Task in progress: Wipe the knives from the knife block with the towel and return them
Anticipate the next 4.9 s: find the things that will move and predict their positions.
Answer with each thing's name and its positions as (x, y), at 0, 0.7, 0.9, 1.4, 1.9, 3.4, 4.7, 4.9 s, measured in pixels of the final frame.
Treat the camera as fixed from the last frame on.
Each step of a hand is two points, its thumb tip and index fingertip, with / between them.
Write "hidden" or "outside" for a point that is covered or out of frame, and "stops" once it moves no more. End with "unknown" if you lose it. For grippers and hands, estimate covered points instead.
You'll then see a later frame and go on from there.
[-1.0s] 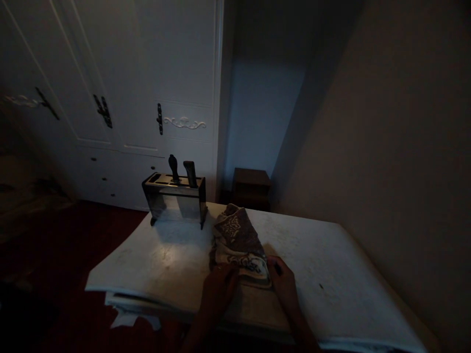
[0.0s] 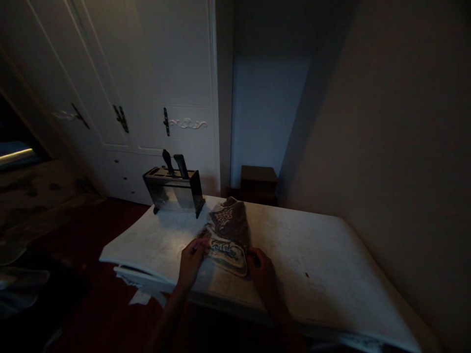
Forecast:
brown and beige patterned towel: (227, 236) (226, 236) (226, 236) (225, 236) (227, 237) (226, 238) (238, 238) (239, 238)
left hand: (206, 242)/(207, 241) (207, 248)/(211, 246) (208, 248)/(212, 247) (208, 249)/(213, 247) (208, 248)/(213, 246) (208, 249)/(213, 248) (186, 168)/(177, 164) (186, 167)/(178, 166)
right hand: (250, 257)/(246, 251) (250, 258)/(249, 253) (250, 258)/(249, 254) (250, 258)/(249, 254) (251, 260)/(249, 255) (242, 241)/(248, 237) (254, 235)/(252, 226) (254, 235)/(252, 226)

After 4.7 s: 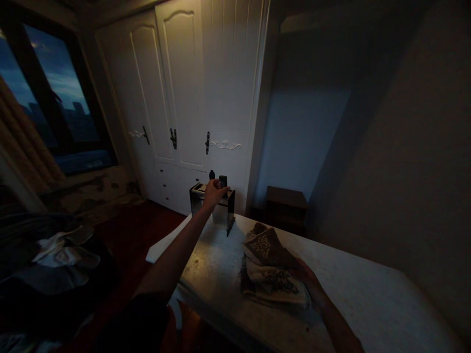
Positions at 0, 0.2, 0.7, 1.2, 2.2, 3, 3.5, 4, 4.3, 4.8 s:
brown and beige patterned towel: (271, 267) (271, 267) (271, 267) (271, 265) (284, 281) (287, 281) (293, 273) (296, 273) (297, 281) (295, 283)
black-handled steel cleaver: (223, 188) (223, 190) (222, 190) (238, 205) (284, 248) (295, 252) (295, 236) (288, 227) (294, 237) (303, 244)
right hand: (291, 268)/(287, 257) (291, 268)/(287, 257) (291, 267)/(286, 257) (291, 267)/(287, 257) (302, 266)/(293, 269) (305, 265)/(297, 256) (311, 266)/(304, 250) (313, 255)/(305, 251) (310, 253)/(297, 253) (301, 244)/(296, 240)

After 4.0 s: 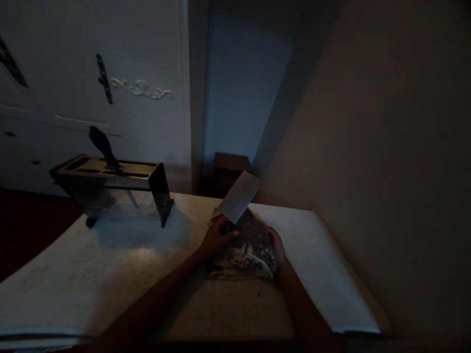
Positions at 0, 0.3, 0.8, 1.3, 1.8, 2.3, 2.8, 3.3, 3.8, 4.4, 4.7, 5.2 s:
brown and beige patterned towel: (246, 249) (247, 256) (246, 259) (246, 260) (248, 255) (246, 261) (244, 275) (244, 268) (247, 261) (258, 253) stops
black-handled steel cleaver: (237, 201) (243, 210) (251, 215) (235, 200) (232, 200) (241, 209) (252, 208) (245, 213) (241, 211) (246, 219) (244, 220) (241, 215)
left hand: (237, 233)/(235, 224) (235, 238)/(239, 227) (236, 244)/(241, 235) (233, 230)/(231, 225) (229, 228)/(226, 222) (233, 234)/(231, 228) (226, 238)/(226, 235) (233, 237)/(233, 230) (232, 235)/(233, 230) (228, 240)/(227, 237) (226, 240)/(227, 237) (225, 235)/(224, 236)
right hand: (262, 226)/(254, 223) (258, 224)/(246, 226) (250, 218)/(245, 213) (255, 220)/(252, 219) (263, 217)/(265, 214) (256, 221)/(263, 211) (235, 240)/(228, 224) (247, 226)/(251, 206) (261, 218)/(263, 213) (281, 215)/(276, 215) (280, 216)/(276, 212) (275, 216)/(272, 211)

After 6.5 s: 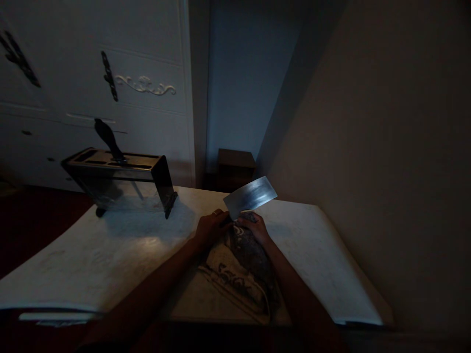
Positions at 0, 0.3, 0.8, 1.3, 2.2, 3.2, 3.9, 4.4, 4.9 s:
brown and beige patterned towel: (243, 267) (242, 261) (248, 248) (246, 250) (242, 262) (250, 246) (250, 251) hidden hidden
black-handled steel cleaver: (246, 199) (243, 199) (239, 198) (242, 201) (249, 200) (246, 210) (245, 214) (246, 211) (243, 199)
left hand: (231, 224)/(230, 215) (229, 220)/(227, 212) (223, 212)/(223, 209) (226, 209)/(228, 219) (231, 215)/(229, 227) (230, 215)/(228, 227) (233, 220)/(231, 232) (232, 217)/(228, 231) (227, 212)/(228, 224)
right hand: (239, 219)/(240, 216) (249, 210)/(250, 211) (268, 204)/(260, 205) (267, 206)/(264, 203) (248, 220)/(243, 206) (277, 207)/(276, 202) (260, 207)/(266, 193) unknown

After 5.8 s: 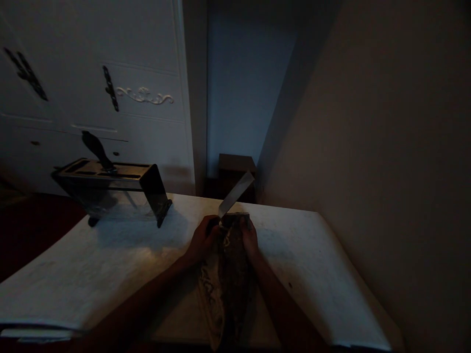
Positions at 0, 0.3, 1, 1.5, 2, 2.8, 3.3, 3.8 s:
brown and beige patterned towel: (227, 278) (224, 281) (223, 285) (226, 285) (228, 286) (227, 285) (233, 280) (225, 289)
black-handled steel cleaver: (233, 197) (242, 205) (253, 209) (256, 215) (255, 215) (242, 201) (242, 190) (259, 202)
left hand: (218, 226)/(218, 218) (222, 233)/(225, 224) (224, 236)/(231, 224) (226, 235)/(225, 226) (226, 237)/(224, 232) (220, 230)/(220, 231) (225, 234)/(228, 228) (229, 239)/(232, 232)
right hand: (241, 217)/(236, 216) (233, 223)/(227, 219) (232, 223)/(233, 224) (235, 224)/(236, 223) (234, 226)/(235, 223) (237, 224)/(237, 227) (255, 216)/(235, 224) (224, 239)/(226, 228)

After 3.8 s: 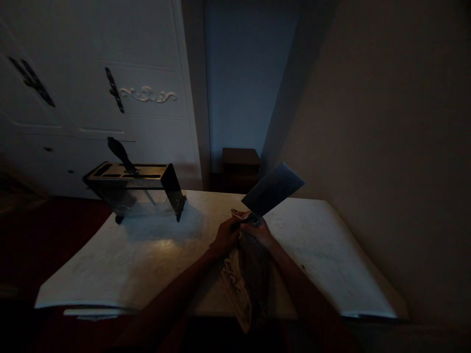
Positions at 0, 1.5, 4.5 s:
brown and beige patterned towel: (246, 271) (249, 271) (254, 256)
black-handled steel cleaver: (269, 193) (272, 189) (191, 240)
left hand: (243, 228)/(246, 222) (246, 230)/(247, 220) (155, 203)/(160, 201)
right hand: (241, 228)/(241, 218) (248, 219)/(251, 215) (259, 211)/(259, 210)

